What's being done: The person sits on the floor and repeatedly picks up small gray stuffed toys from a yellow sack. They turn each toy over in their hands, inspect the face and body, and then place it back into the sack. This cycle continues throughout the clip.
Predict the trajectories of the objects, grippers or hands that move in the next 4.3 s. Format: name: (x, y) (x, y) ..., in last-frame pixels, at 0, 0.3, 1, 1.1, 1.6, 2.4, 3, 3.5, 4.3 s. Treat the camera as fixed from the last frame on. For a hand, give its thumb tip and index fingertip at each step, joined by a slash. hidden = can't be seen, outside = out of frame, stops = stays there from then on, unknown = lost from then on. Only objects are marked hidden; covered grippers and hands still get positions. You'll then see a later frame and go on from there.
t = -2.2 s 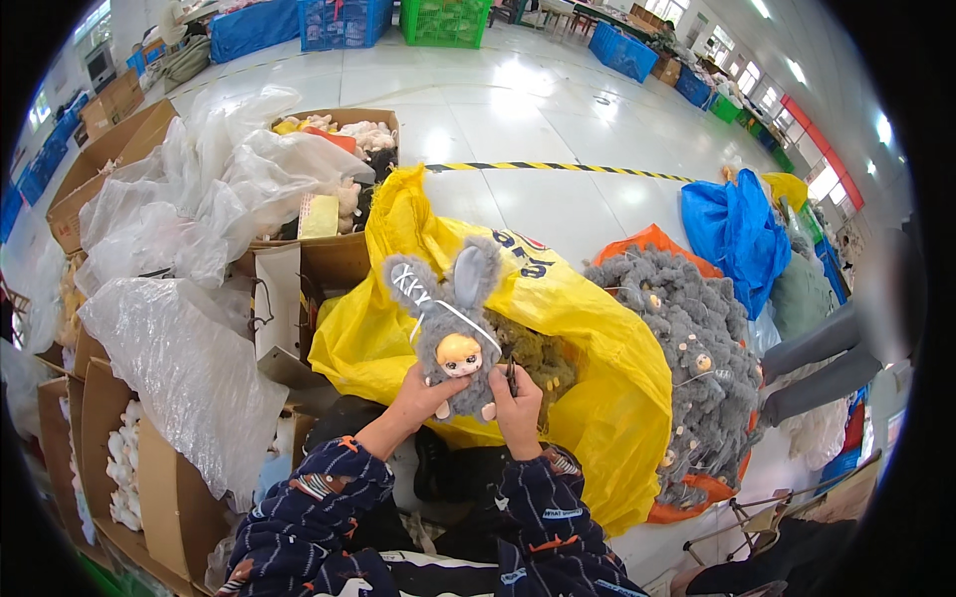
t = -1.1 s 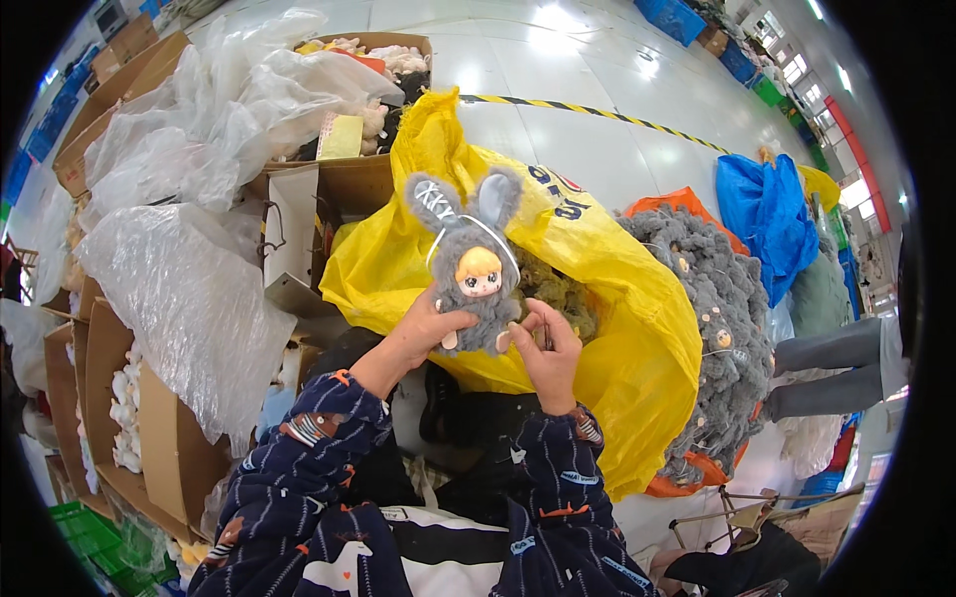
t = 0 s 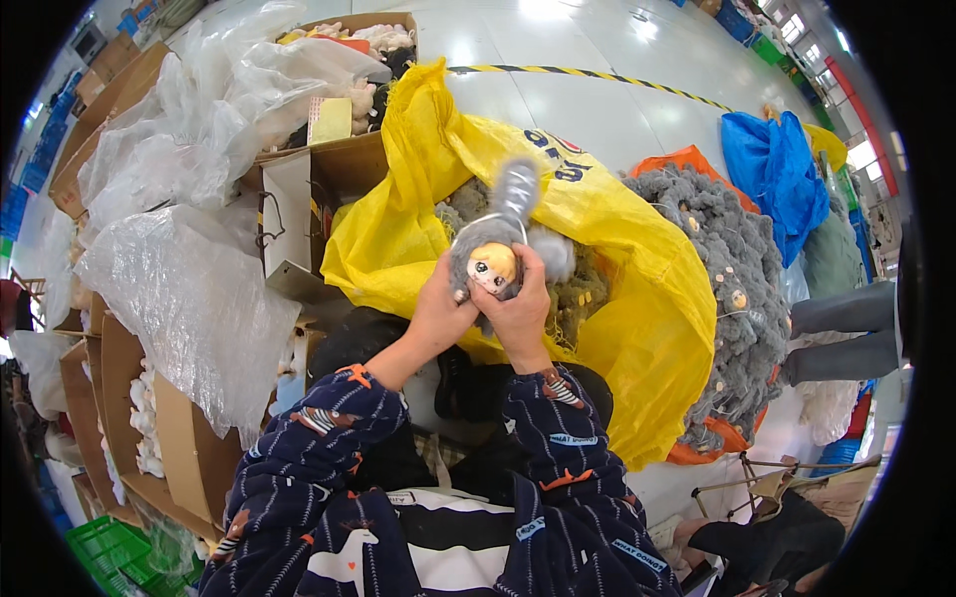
gray plush bunny doll: (497, 254) (461, 237) (473, 233) (480, 230) (486, 232) (458, 230) (458, 238) (464, 242) (464, 217)
small dark thread snips: (544, 296) (542, 295) (520, 299) (517, 294) (523, 304) (527, 295) (551, 287) (529, 297) (510, 321)
left hand: (485, 293)/(473, 248) (467, 277)/(460, 242) (468, 275)/(454, 234) (470, 278)/(455, 234) (471, 283)/(456, 231) (459, 291)/(468, 247) (457, 266)/(471, 242) (456, 271)/(471, 254) (461, 266)/(456, 232)
right hand: (476, 284)/(518, 248) (502, 294)/(515, 271) (493, 298)/(496, 295) (493, 297)/(495, 299) (500, 296)/(502, 300) (498, 305)/(496, 287) (525, 286)/(514, 267) (501, 304)/(495, 270) (486, 309)/(485, 304)

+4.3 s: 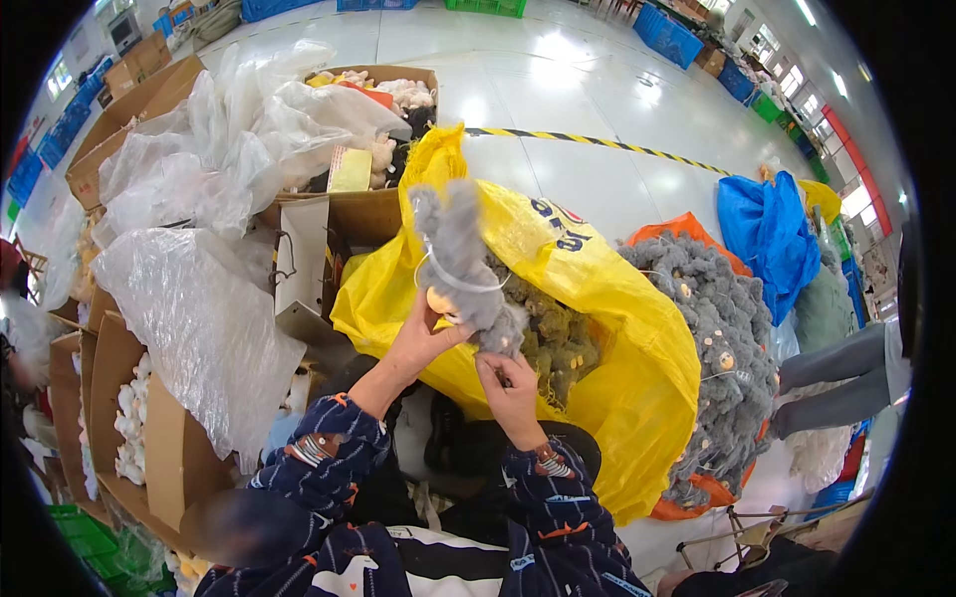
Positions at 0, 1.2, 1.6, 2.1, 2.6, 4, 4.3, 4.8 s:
gray plush bunny doll: (468, 279) (443, 310) (515, 292) hidden hidden hidden hidden hidden
gray plush bunny doll: hidden hidden hidden hidden hidden (473, 310) (453, 289) (448, 290)
small dark thread snips: (503, 378) (518, 364) hidden hidden hidden (480, 387) (558, 361) (521, 346)
left hand: (462, 324)/(460, 292) (405, 276)/(433, 274) (462, 303)/(454, 282) (468, 418)/(470, 382) (488, 376)/(486, 357) (456, 315)/(472, 315) (464, 325)/(471, 305) (466, 331)/(465, 303)
right hand: (481, 365)/(481, 361) (485, 371)/(500, 322) (593, 339)/(581, 324) (515, 338)/(529, 338) (488, 331)/(492, 336) (494, 375)/(489, 371) (519, 349)/(528, 331) (508, 345)/(505, 346)

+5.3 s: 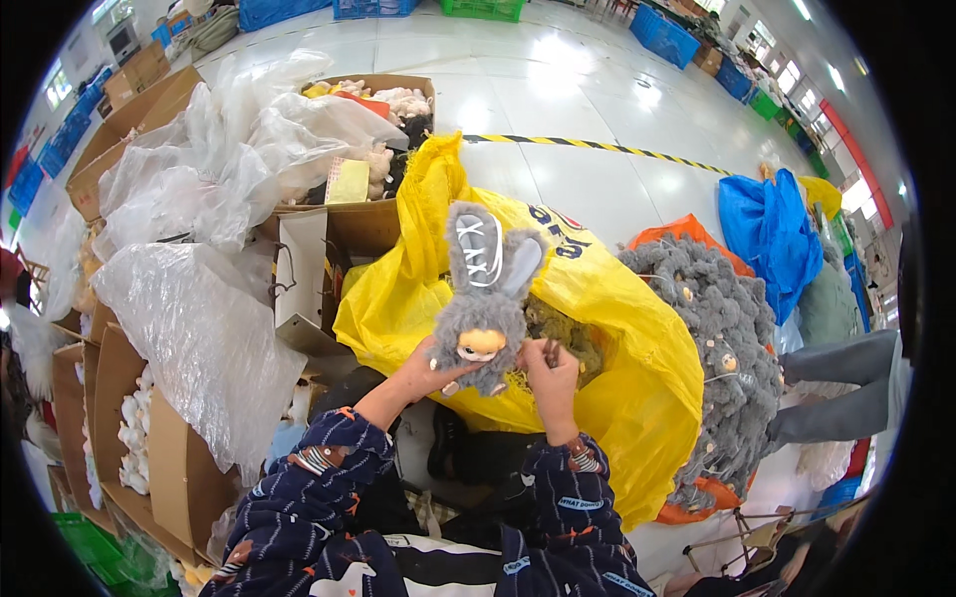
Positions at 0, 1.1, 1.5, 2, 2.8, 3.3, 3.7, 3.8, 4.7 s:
gray plush bunny doll: (482, 316) (513, 359) (505, 383) (481, 358) (480, 355) (471, 352) stops
small dark thread snips: (550, 354) hidden hidden (513, 355) (504, 359) (495, 349) stops
left hand: (480, 368)/(480, 338) (476, 396)/(488, 352) (484, 423)/(497, 379) (477, 353)/(480, 347) (471, 346)/(476, 348) (464, 338)/(471, 336) (466, 339)/(473, 343) stops
right hand: (526, 344)/(522, 341) (557, 336)/(559, 330) (531, 350)/(533, 336) (496, 350)/(501, 332) (489, 352)/(496, 347) stops

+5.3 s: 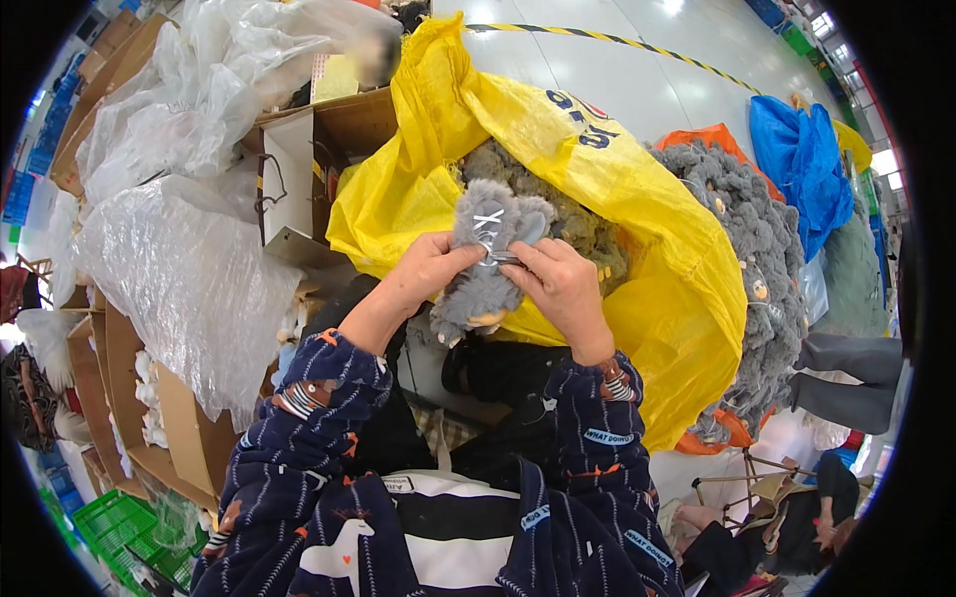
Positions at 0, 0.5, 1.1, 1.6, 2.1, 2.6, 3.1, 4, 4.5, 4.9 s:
gray plush bunny doll: (482, 269) (479, 280) (474, 282) (472, 257) (417, 239) (535, 202) hidden hidden hidden hidden
gray plush bunny doll: hidden hidden hidden hidden hidden hidden hidden (513, 209) (509, 214) (547, 249)
small dark thread snips: (505, 258) (501, 268) (499, 269) (539, 264) hidden hidden hidden (573, 230) (581, 269) (574, 271)
left hand: (482, 249)/(491, 252) (481, 257)/(491, 262) (477, 260)/(486, 265) (460, 233)/(474, 230) (371, 194)/(400, 192) (403, 190)/(403, 172) (453, 215)/(461, 207) (474, 231)/(487, 238) (509, 273)/(508, 244) (522, 305)/(522, 262)
right hand: (512, 271)/(519, 251) (511, 278)/(516, 261) (507, 280)/(510, 265) (513, 271)/(521, 250) (471, 297)/(475, 255) (633, 238)/(630, 235) (549, 251)/(556, 242) (544, 238)/(545, 214) (550, 257)/(559, 240) (592, 223)/(585, 211)

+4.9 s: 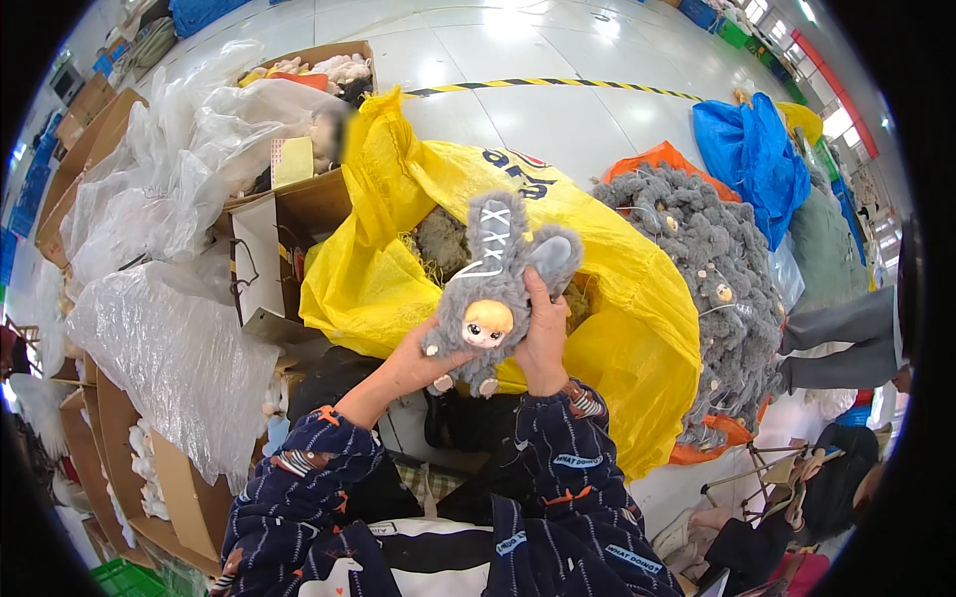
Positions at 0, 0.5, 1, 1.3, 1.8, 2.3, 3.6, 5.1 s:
gray plush bunny doll: (490, 303) (414, 261) (386, 275) (384, 284) (725, 201) hidden hidden hidden
gray plush bunny doll: hidden hidden hidden hidden hidden hidden (437, 286) (481, 335)
small dark thread snips: (516, 319) (509, 323) (450, 358) (519, 350) (639, 330) hidden (467, 369) hidden
left hand: (474, 358)/(470, 318) (423, 305)/(419, 283) (373, 275)/(390, 257) (368, 274)/(387, 261) (388, 274)/(405, 268) (424, 302)/(434, 299) (405, 282)/(434, 281) (457, 394)/(473, 358)
right hand: (528, 272)/(522, 262) (482, 317)/(480, 301) (447, 340)/(446, 336) (448, 337)/(464, 295) (664, 296)/(652, 257) (538, 292)/(547, 293) (462, 360)/(448, 348) (488, 319)/(492, 298)

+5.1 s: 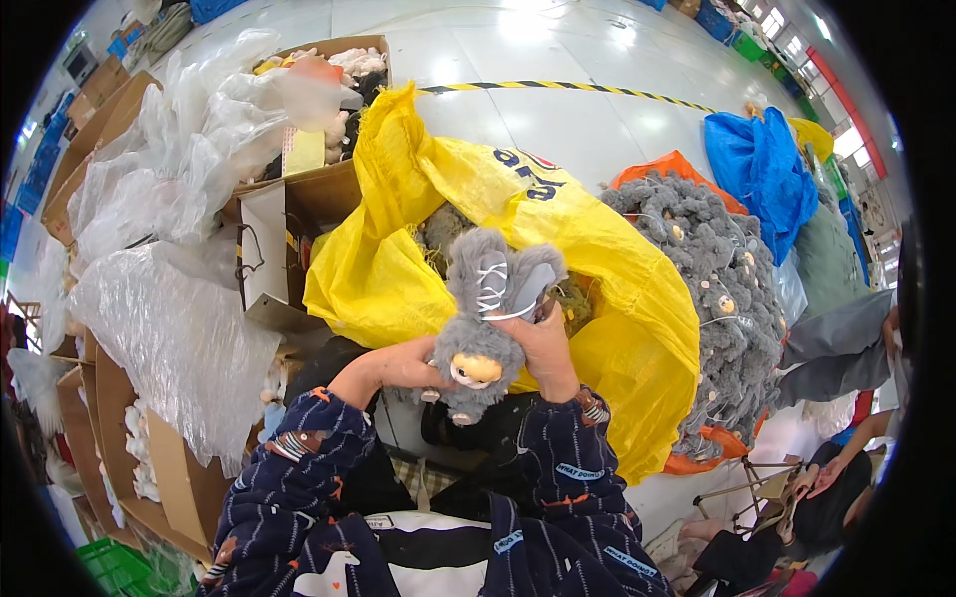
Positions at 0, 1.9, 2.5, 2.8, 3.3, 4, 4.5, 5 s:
gray plush bunny doll: (484, 331) (404, 269) (681, 212) hidden hidden hidden hidden hidden
gray plush bunny doll: hidden hidden hidden hidden hidden (429, 289) (472, 319) (471, 304)
small dark thread snips: hidden hidden hidden (527, 291) (511, 311) (471, 359) (513, 323) (553, 286)
left hand: (457, 389)/(474, 354) (413, 291)/(410, 265) (397, 265)/(410, 259) (428, 292)/(435, 285) (444, 308)/(451, 303) (435, 309)/(452, 299) (458, 377)/(475, 344) (458, 349)/(467, 318)
right hand: (492, 315)/(497, 295) (454, 328)/(468, 292) (649, 285)/(623, 262) (522, 300)/(526, 290) (539, 316)/(548, 316) (472, 358)/(462, 349) (498, 288)/(496, 281) (523, 270)/(526, 255)

